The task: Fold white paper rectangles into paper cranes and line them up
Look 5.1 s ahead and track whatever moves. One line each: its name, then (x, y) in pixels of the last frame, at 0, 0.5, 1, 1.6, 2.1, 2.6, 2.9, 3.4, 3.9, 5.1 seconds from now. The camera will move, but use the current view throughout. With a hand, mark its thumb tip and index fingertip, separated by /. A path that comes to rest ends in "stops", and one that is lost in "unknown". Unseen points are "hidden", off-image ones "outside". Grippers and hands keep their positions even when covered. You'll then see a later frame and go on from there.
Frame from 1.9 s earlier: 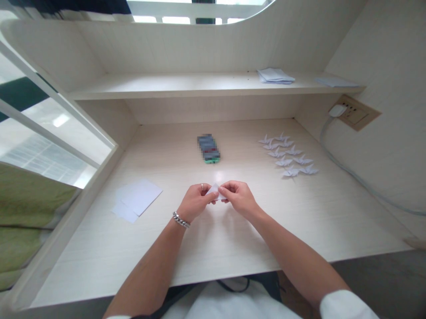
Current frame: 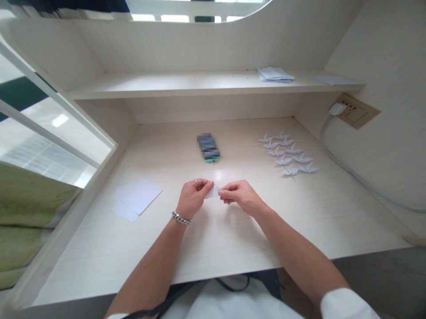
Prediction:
folded white origami paper: (214, 191) (216, 194) (216, 194) (215, 187) (214, 187) (214, 187) (215, 187) (214, 187) (213, 195) (202, 185)
left hand: (215, 183)/(214, 188) (219, 186)/(218, 192) (218, 186)/(217, 192) (216, 185)/(213, 188) (216, 183)/(213, 186) (217, 185)/(214, 187) (216, 183)/(212, 188) (216, 184)/(212, 188) (217, 185)/(214, 189) (201, 176)/(199, 177)
right hand: (217, 193)/(220, 196) (215, 192)/(220, 198) (214, 192)/(219, 197) (218, 194)/(218, 191) (218, 187)/(218, 191) (220, 185)/(221, 194) (224, 178)/(221, 191) (225, 178)/(223, 190) (216, 189)/(219, 197) (225, 185)/(226, 188)

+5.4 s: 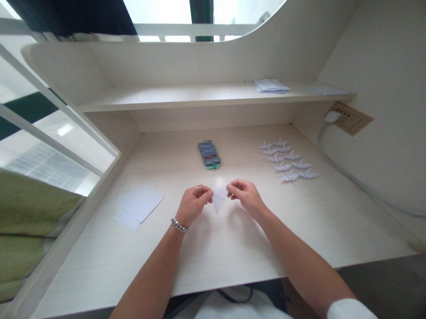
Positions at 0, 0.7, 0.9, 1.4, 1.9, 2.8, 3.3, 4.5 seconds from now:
folded white origami paper: (219, 198) (229, 198) (225, 193) (222, 189) (216, 189) (217, 190) (220, 191) (216, 190)
left hand: (215, 192)/(214, 195) (220, 197)/(220, 197) (223, 194)/(221, 197) (223, 193)/(216, 190) (219, 188)/(215, 189) (218, 189)/(215, 189) (221, 194)/(219, 186) (217, 193)/(217, 181)
right hand: (225, 188)/(226, 191) (232, 182)/(234, 187) (231, 180)/(229, 186) (223, 193)/(221, 196) (218, 194)/(214, 192) (220, 192)/(217, 191) (223, 194)/(218, 188) (224, 193)/(219, 188)

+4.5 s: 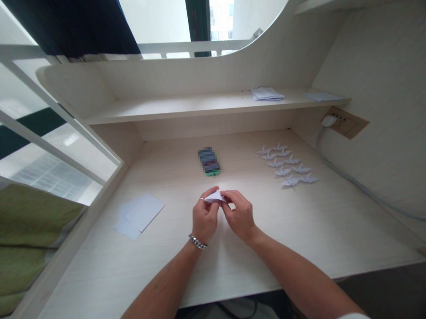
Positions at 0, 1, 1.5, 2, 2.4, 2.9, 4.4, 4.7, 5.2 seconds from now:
folded white origami paper: (216, 198) (226, 202) (225, 207) (226, 206) (216, 192) (220, 199) stops
left hand: (217, 200)/(216, 188) (217, 197)/(219, 191) (220, 200)/(218, 199) (223, 203)/(220, 200) (211, 191)/(209, 194) (220, 198)/(217, 190) (225, 202)/(219, 192) (226, 204)/(218, 194) (225, 202)/(220, 196)
right hand: (224, 200)/(219, 195) (223, 198)/(221, 194) (222, 204)/(221, 200) (224, 204)/(223, 197) (223, 196)/(222, 187) (223, 196)/(220, 188) (224, 193)/(223, 192) (225, 192)/(226, 191) (224, 196)/(228, 192)

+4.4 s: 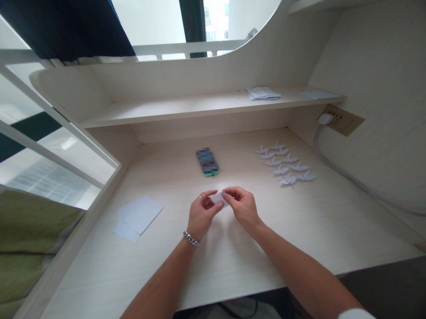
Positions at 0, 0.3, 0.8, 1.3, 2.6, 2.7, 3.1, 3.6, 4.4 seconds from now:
left hand: (224, 203)/(218, 193) (224, 204)/(217, 195) (224, 203)/(218, 197) (224, 202)/(217, 209) (226, 205)/(222, 209) (225, 204)/(222, 208) (223, 201)/(221, 207) (217, 196)/(217, 204) (229, 208)/(225, 215)

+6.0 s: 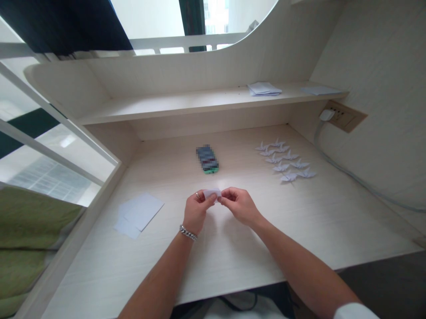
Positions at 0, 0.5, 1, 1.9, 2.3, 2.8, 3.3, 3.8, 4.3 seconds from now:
folded white origami paper: (212, 193) (210, 192) (215, 196) (219, 201) (218, 200) (219, 196) (219, 195) (213, 197) (214, 196)
left hand: (218, 195)/(216, 194) (214, 192)/(212, 193) (219, 195)/(217, 195) (219, 195)/(217, 200) (216, 193)/(215, 199) (211, 189)/(214, 195) (219, 197)/(218, 198) (210, 197)/(208, 200) (211, 197)/(210, 197)
right hand: (217, 198)/(218, 199) (217, 197)/(219, 200) (218, 196)/(221, 198) (220, 192)/(224, 196) (222, 189)/(223, 195) (224, 188)/(227, 196) (222, 191)/(224, 193) (221, 201)/(218, 200) (220, 201)/(219, 198)

